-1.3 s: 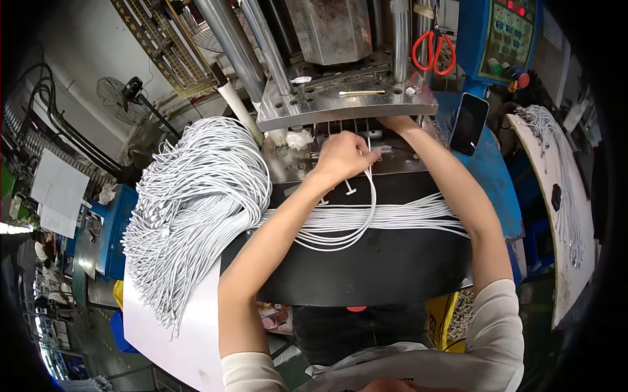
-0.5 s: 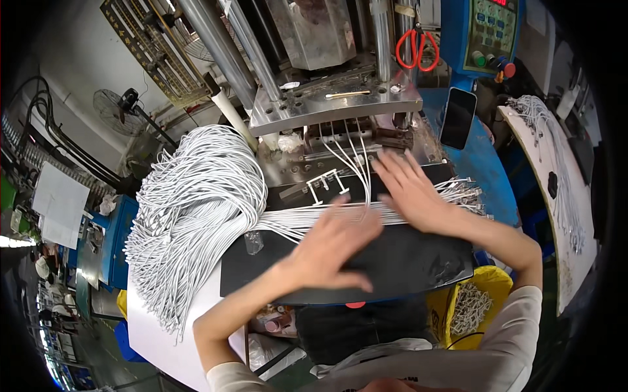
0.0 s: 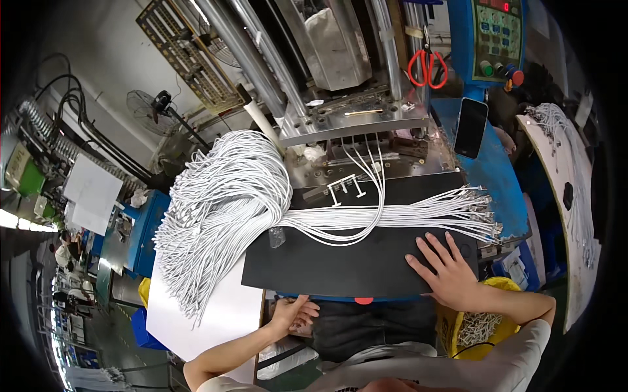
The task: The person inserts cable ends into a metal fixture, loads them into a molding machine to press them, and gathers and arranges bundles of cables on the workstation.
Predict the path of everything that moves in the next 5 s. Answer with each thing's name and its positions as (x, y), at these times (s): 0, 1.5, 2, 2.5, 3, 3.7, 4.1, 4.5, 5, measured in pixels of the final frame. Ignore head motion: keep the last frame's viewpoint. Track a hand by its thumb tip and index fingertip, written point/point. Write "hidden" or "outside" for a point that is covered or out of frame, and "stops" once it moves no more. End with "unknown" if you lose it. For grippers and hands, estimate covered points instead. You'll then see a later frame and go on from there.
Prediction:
set of four white cables: hidden hidden hidden hidden hidden hidden hidden (365, 203) (296, 315)
white plastic runner scrap: (345, 188) (345, 188) (345, 188) (345, 188) (332, 182) hidden hidden hidden hidden
straight bundle of white cables: (397, 215) (397, 215) (397, 215) (365, 201) (377, 201) (379, 199) stops
left hand: (306, 293)/(315, 309) (231, 247)/(223, 230) (359, 287)/(365, 248) (298, 212)/(286, 201) (289, 198)/(287, 200) (283, 197)/(280, 200) (283, 204)/(279, 202) (344, 242)/(339, 234) (352, 248)/(360, 257)
right hand: (426, 298)/(410, 260) (266, 196)/(274, 153) (339, 198)/(327, 188) (447, 205)/(429, 178) (336, 176)/(338, 170) (331, 196)/(321, 184) (470, 183)/(466, 174) (471, 153)/(471, 140) (383, 222)/(370, 207)

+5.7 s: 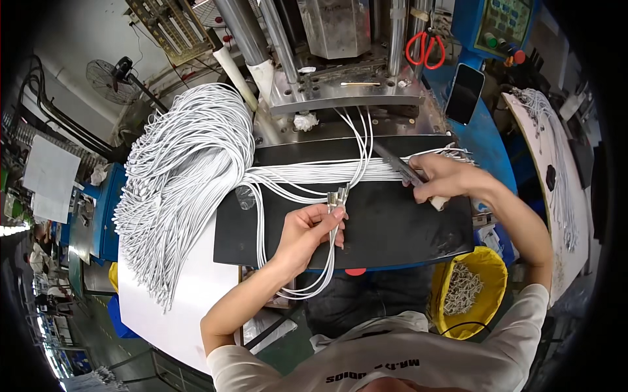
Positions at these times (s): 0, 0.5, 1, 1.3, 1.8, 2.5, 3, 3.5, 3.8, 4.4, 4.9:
metal fixture bar: (408, 173) (353, 192) (360, 203) (364, 201) (369, 206) (403, 154) (407, 152) (407, 152) (407, 152) (384, 121) hidden
metal fixture bar: hidden hidden hidden hidden hidden hidden hidden (344, 120) (333, 133) stops
set of four white cables: (348, 186) (348, 186) (348, 186) (348, 186) (348, 186) (351, 189) (343, 193) (249, 139) hidden hidden hidden
set of four white cables: (296, 295) (299, 296) (303, 298) (305, 299) (307, 297) (338, 264) (341, 263) (341, 263) (341, 263) (353, 221) (347, 204)
white plastic runner scrap: hidden hidden hidden hidden hidden hidden hidden (346, 121) (330, 135) stops
left hand: (341, 211)/(342, 221) (357, 234)/(351, 241) (357, 237)/(351, 245) (347, 222)/(347, 237) (342, 216)/(352, 223) (367, 141)/(368, 145) (357, 136)/(359, 145) (213, 135)/(217, 136) (182, 138)/(202, 154) (395, 216)/(386, 209) (370, 122)/(352, 126)
right hand: (426, 202)/(421, 179) (346, 193)/(353, 207) (354, 198)/(353, 214) (356, 226)/(357, 217) (359, 228)/(367, 218) (404, 150)/(410, 142) (375, 68)/(378, 63) (374, 104)/(375, 100) (390, 129)/(396, 123) (403, 120)/(415, 128) (371, 81)/(368, 70)

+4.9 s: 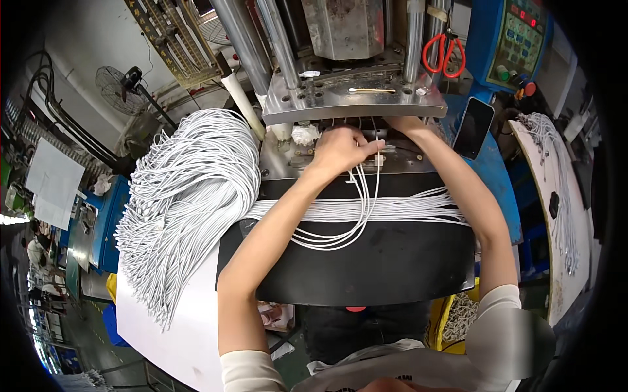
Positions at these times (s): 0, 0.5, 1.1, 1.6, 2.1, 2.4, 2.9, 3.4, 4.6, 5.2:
white plastic runner scrap: (337, 167) (337, 167) (337, 167) (337, 167) (337, 167) (337, 167) (370, 216) hidden hidden hidden
straight bundle of white cables: (371, 210) (371, 210) (371, 210) (371, 210) (371, 210) (371, 210) (359, 207) (358, 203) (370, 212) (385, 213)
left hand: (377, 154)/(360, 157) (377, 153)/(349, 119) (279, 297)/(297, 316) (278, 298)/(295, 318) (367, 346)/(363, 347) (356, 270)/(380, 260) (270, 206)/(273, 199) (272, 200)/(269, 197) (272, 206)/(269, 203) (269, 205)/(266, 204)
right hand: (380, 107)/(377, 95) (373, 139)/(361, 110) (429, 295)/(415, 262) (428, 300)/(415, 261) (409, 208)/(396, 183) (362, 198)/(345, 195) (387, 210)/(391, 211) (384, 212)/(361, 182) (431, 209)/(427, 199) (473, 211)/(472, 204)

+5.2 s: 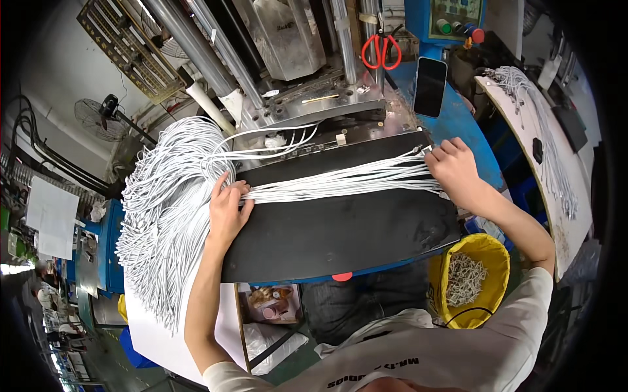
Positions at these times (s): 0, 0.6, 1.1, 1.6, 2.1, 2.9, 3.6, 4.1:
metal fixture bar: (305, 150) (305, 150) (305, 150) (312, 157) (340, 193) (342, 207) (346, 215) (352, 215)
set of four white cables: hidden (316, 285) (307, 300) (304, 299) (301, 298) (301, 298) (303, 298) (308, 297)
left hand: (247, 196)/(244, 195) (366, 232)/(369, 232) (344, 227)/(347, 232) (326, 223)/(330, 226) (334, 232)/(337, 235) (341, 242)/(337, 248) (329, 231)/(336, 245) (330, 230)/(340, 239)
right hand: (442, 167)/(439, 159) (372, 204)/(363, 189) (358, 232)/(340, 194) (352, 159)/(352, 143) (335, 194)/(338, 204) (335, 195)/(347, 218) (343, 242)/(341, 223) (351, 234)/(354, 220)

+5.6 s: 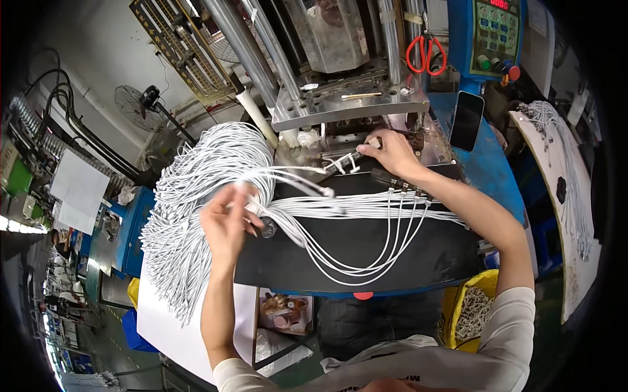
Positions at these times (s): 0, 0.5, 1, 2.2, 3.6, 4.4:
metal fixture bar: (339, 162) (327, 177) stops
metal fixture bar: (404, 185) (405, 183) (383, 145) hidden hidden hidden
set of four white cables: (353, 276) (353, 277) (348, 245) (342, 217) stops
white plastic runner scrap: (343, 163) (330, 182) (330, 182) (330, 182) (330, 182) (417, 255)
left hand: (245, 186)/(253, 192) (255, 178)/(272, 208) (388, 236)/(376, 228) (382, 275)/(388, 219) (381, 330)/(381, 331) (298, 199)/(294, 193)
right hand: (362, 150)/(372, 146) (422, 180)/(427, 169) (398, 142)/(410, 147) (388, 232)/(381, 190) (387, 188)/(381, 181) (427, 233)/(422, 229)

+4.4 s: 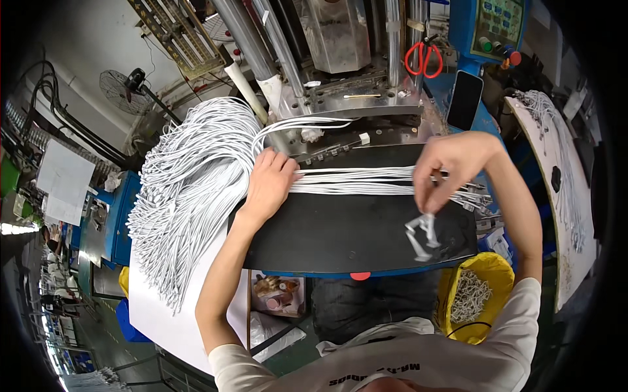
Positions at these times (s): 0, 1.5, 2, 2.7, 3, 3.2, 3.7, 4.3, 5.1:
metal fixture bar: (331, 151) (331, 151) (331, 151) (327, 156) (377, 176) (403, 179) (370, 194) (376, 191) (377, 199)
set of four white cables: hidden (349, 230) (341, 259) (320, 274) (318, 276) (321, 275) stops
left hand: (296, 174)/(292, 167) (388, 224)/(382, 206) (383, 222)/(390, 222) (355, 214)/(363, 218) (352, 214)/(360, 220) (359, 218)/(365, 224) (364, 230)/(365, 232) (353, 216)/(355, 227) (348, 212)/(355, 220)
right hand: (433, 213)/(428, 208) (422, 162)/(412, 159) (390, 186)/(386, 173) (364, 150)/(363, 132) (406, 184)/(404, 161) (398, 204)/(401, 191) (363, 187)/(363, 205) (367, 222)/(361, 203) (362, 214)/(370, 210)

